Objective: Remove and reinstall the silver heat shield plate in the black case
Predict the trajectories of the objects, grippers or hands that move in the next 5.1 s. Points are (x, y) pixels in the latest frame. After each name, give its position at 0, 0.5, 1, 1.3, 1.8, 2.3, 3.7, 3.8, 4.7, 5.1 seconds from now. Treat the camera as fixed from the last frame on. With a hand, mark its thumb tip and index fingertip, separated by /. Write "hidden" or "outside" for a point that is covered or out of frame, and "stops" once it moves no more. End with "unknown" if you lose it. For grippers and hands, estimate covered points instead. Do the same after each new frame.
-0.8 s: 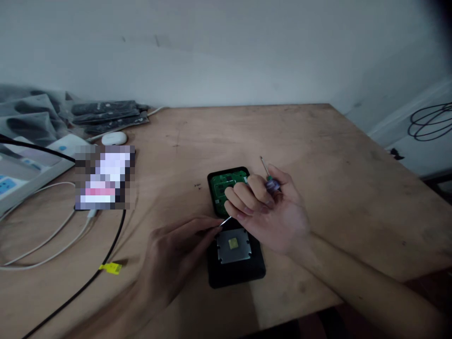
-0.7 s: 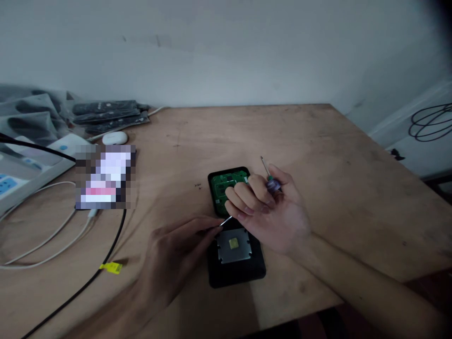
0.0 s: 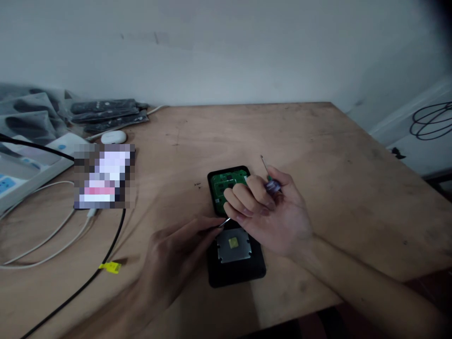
purple-handled screwdriver: (271, 188) (270, 189) (270, 192) (269, 193) (267, 204) (271, 199) (270, 197) (270, 198) (268, 201) (267, 200)
left hand: (215, 233)/(225, 224) (215, 233)/(225, 226) (216, 234)/(225, 230) (216, 236)/(225, 229) (217, 239)/(228, 234) (217, 239)/(228, 230) (218, 240)/(221, 229) (217, 240)/(221, 229) (217, 240)/(222, 229) (223, 245)/(226, 229)
right hand: (273, 155)/(277, 206) (272, 155)/(277, 207) (274, 157)/(276, 212) (273, 158)/(276, 213) (268, 170)/(272, 229) (275, 160)/(275, 219) (272, 160)/(274, 216) (273, 162)/(274, 217) (273, 164)/(269, 222) (275, 162)/(270, 221)

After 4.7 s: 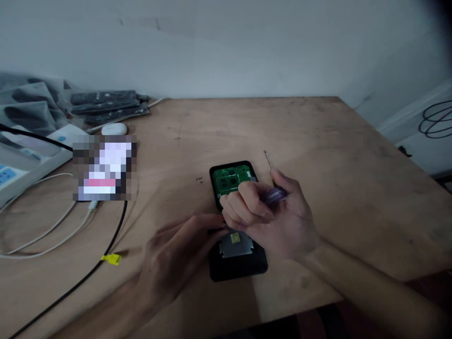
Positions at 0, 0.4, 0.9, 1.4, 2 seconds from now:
purple-handled screwdriver: (273, 196) (272, 195) (281, 186) (279, 188) (256, 213)
left hand: (219, 235)/(224, 224) (225, 240)/(228, 223) (233, 252)/(231, 218) (230, 249)/(232, 223) (235, 261)/(233, 234)
right hand: (280, 157)/(274, 218) (282, 154)/(275, 217) (290, 142)/(284, 206) (284, 144)/(281, 209) (263, 181)/(263, 239)

